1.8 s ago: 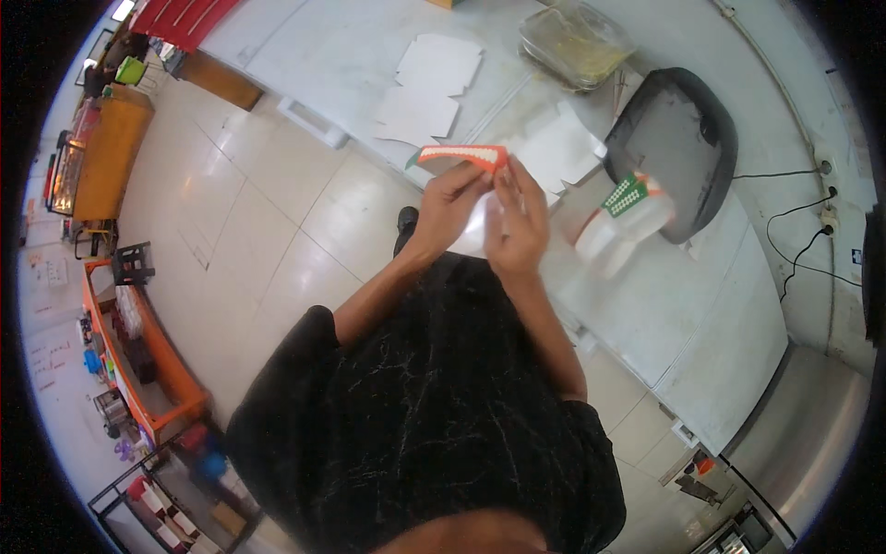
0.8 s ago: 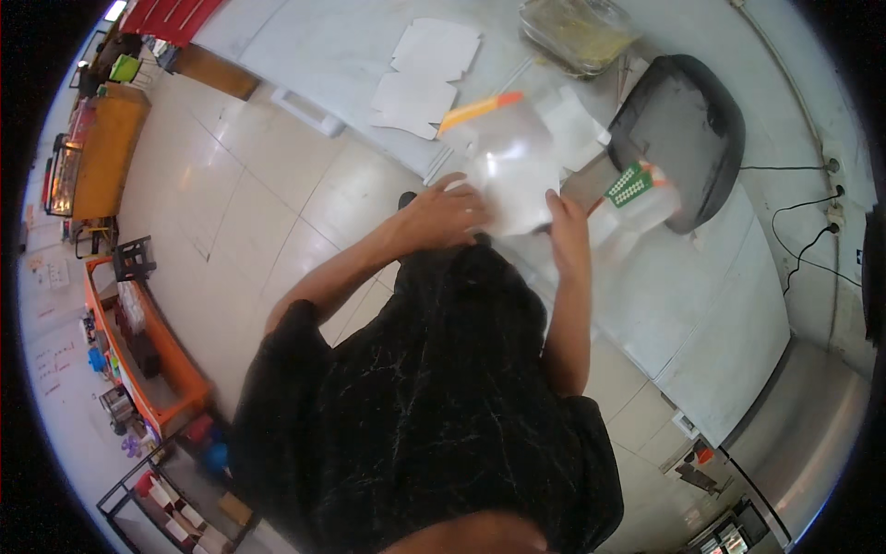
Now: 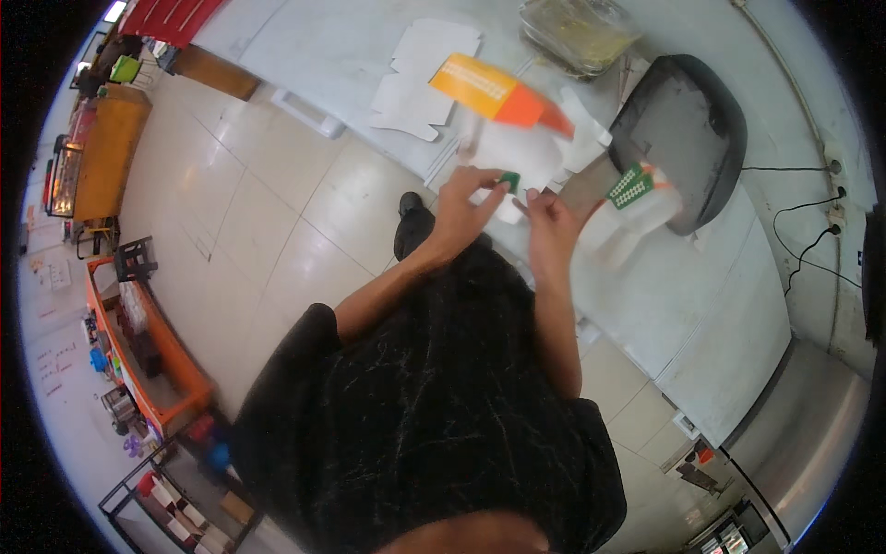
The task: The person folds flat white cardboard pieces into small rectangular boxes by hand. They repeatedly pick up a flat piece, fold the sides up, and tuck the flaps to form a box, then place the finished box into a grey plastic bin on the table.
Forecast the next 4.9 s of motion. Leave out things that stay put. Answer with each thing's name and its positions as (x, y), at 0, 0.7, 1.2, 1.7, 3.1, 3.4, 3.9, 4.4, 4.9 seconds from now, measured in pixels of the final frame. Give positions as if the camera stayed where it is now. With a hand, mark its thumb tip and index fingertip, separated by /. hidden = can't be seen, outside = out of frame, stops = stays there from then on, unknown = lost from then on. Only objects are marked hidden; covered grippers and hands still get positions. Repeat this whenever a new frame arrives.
white cardboard food box with orange, green and yellow sides: (509, 138) (490, 136) (481, 143) (455, 150) (491, 158) (499, 162) (492, 179) (473, 197) (474, 200)
left hand: (503, 189)/(502, 177) (492, 190)/(497, 181) (503, 202)/(507, 191) (490, 198)/(495, 184) (493, 200)/(499, 179) (494, 195)/(498, 183) (491, 191)/(491, 187) (481, 195)/(486, 188) (484, 196)/(487, 183)
right hand: (532, 191)/(524, 200) (515, 192)/(515, 188) (522, 199)/(523, 195) (502, 194)/(505, 191) (521, 177)/(520, 167) (525, 176)/(525, 172) (517, 185)/(518, 182) (498, 191)/(499, 184) (495, 189)/(494, 183)

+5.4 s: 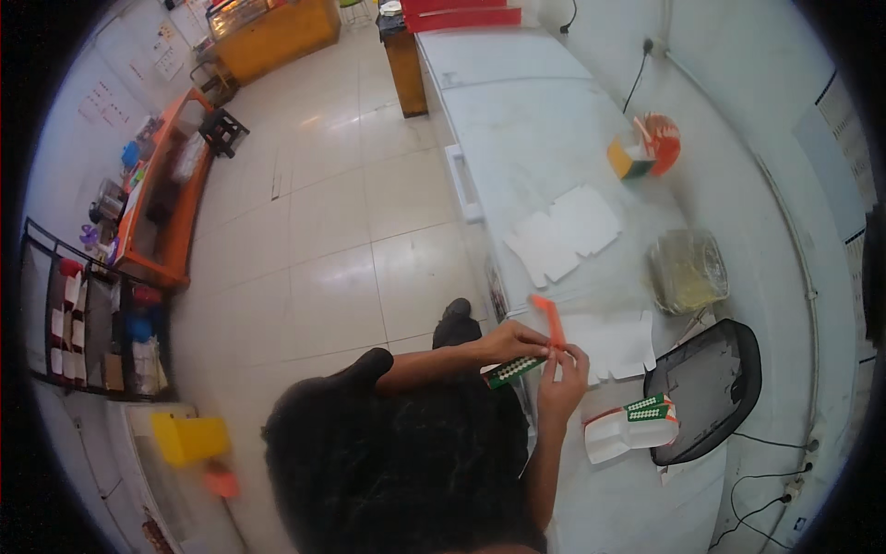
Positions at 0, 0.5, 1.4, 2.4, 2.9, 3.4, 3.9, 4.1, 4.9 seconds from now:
white cardboard food box with orange, green and yellow sides: (537, 349) (537, 347) (549, 340) (537, 353) (543, 343) (546, 339) (542, 337) (557, 317) (562, 367)
left hand: (546, 352)/(553, 347) (546, 352)/(554, 346) (537, 359)/(541, 351) (556, 334)/(559, 324) (559, 332)/(564, 320) (560, 335)/(562, 322) (564, 333)/(571, 324) (565, 325)/(573, 319) (515, 360)/(519, 372)
right hand: (553, 356)/(556, 351) (553, 356)/(556, 354) (553, 338)/(571, 323) (579, 342)/(583, 332) (583, 339)/(586, 330) (579, 340)/(583, 331) (576, 344)/(581, 334) (554, 346)/(574, 324) (624, 352)/(619, 332)

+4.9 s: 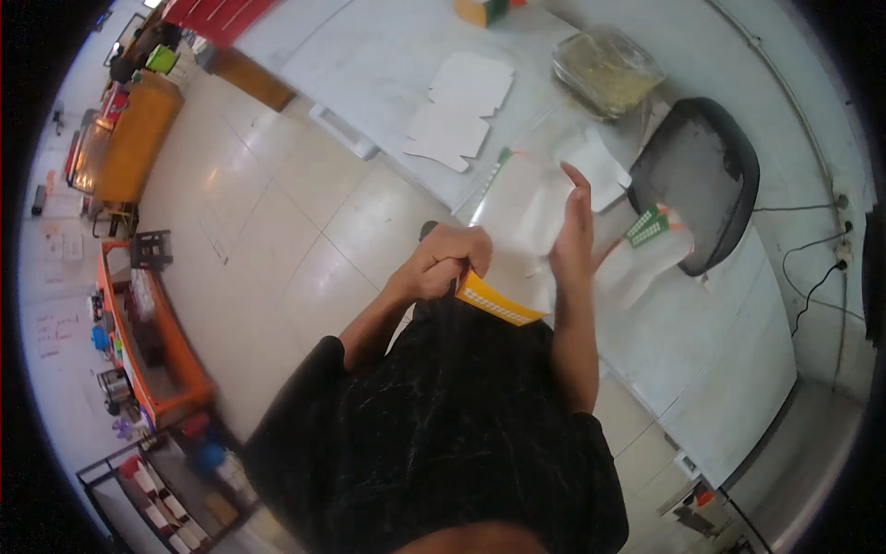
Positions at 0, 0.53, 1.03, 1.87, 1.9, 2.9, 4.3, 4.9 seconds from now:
white cardboard food box with orange, green and yellow sides: (515, 238) (507, 276) (504, 265) (492, 178) (488, 168) (486, 154) (644, 248) (633, 253)
left hand: (459, 262)/(472, 271) (529, 200)/(520, 192) (532, 182)/(521, 179) (497, 136)/(501, 147) (494, 127)/(497, 139) (468, 150)/(463, 169) (628, 229)/(627, 217) (621, 238)/(616, 217)
right hand: (573, 184)/(559, 167) (530, 207)/(550, 212) (552, 197)/(551, 201) (541, 172)/(534, 175) (532, 169)/(527, 168) (502, 190)/(501, 187) (649, 265)/(647, 265) (637, 271)/(637, 271)

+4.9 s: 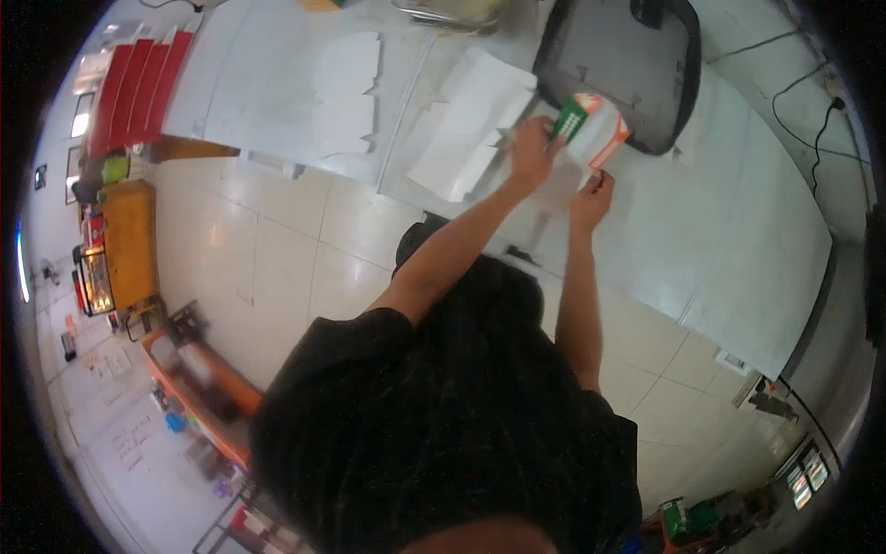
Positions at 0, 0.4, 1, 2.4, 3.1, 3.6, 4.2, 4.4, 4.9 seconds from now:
white cardboard food box with orange, green and yellow sides: (471, 125) (468, 121) (449, 120) (416, 107) (384, 78) (310, 84) (290, 103) (292, 92) (336, 90)
left hand: (562, 142)/(547, 123) (486, 162)/(477, 137) (449, 187)/(452, 175) (408, 140)/(408, 133) (386, 147)/(390, 137) (377, 161)/(388, 149) (380, 168)/(385, 151) (377, 166)/(383, 148) (388, 180)/(394, 160)
right hand: (595, 171)/(599, 170) (579, 200)/(586, 204) (493, 153)/(489, 159) (456, 140)/(482, 132) (419, 144)/(421, 155) (382, 156)/(387, 156) (369, 162)/(373, 159) (372, 165)/(376, 157) (384, 142)/(396, 126)

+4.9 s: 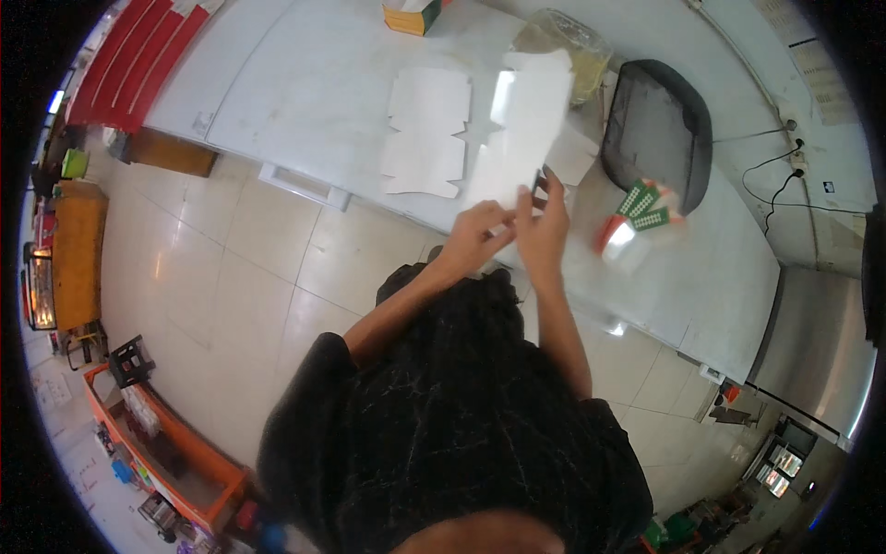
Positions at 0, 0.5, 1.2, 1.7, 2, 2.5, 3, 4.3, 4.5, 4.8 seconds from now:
white cardboard food box with orange, green and yellow sides: (523, 132) (436, 171) (453, 205) (452, 210) (451, 222) (476, 182) (467, 231) (431, 208) stops
left hand: (512, 230)/(517, 211) (467, 177)/(469, 181) (478, 210)/(479, 199) (484, 221)/(482, 205) (476, 223)/(475, 209) (474, 218)/(477, 206) (461, 206)/(471, 203) (453, 208)/(451, 192) (454, 206)/(454, 191) (445, 196)/(445, 179)
right hand: (527, 194)/(534, 180) (502, 212)/(496, 194) (503, 205)/(498, 202) (505, 215)/(505, 210) (502, 223)/(505, 214) (493, 216)/(527, 189) (496, 207)/(493, 189) (468, 199)/(465, 189) (471, 196)/(469, 189) (454, 201)/(446, 185)

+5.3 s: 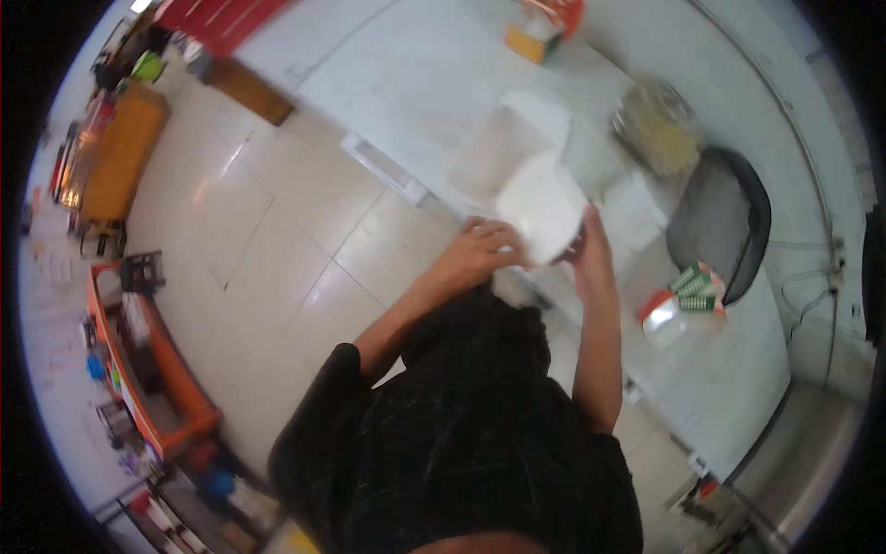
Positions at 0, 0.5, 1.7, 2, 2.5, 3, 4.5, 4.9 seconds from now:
white cardboard food box with orange, green and yellow sides: (519, 180) (516, 181) (515, 178) (513, 182) (503, 191) (484, 194) (505, 221) (503, 226)
left hand: (502, 263)/(521, 262) (513, 261)/(516, 250) (517, 243)/(520, 231) (519, 250)/(525, 236) (510, 258)/(518, 245) (508, 254)/(514, 241) (518, 258)/(526, 243) (524, 251)/(525, 242)
right hand: (590, 207)/(567, 204) (555, 226)/(542, 226) (539, 243)/(538, 248) (540, 242)/(540, 246) (533, 250)/(534, 250) (528, 250)/(528, 247) (552, 235)/(557, 241) (549, 250)/(548, 248)

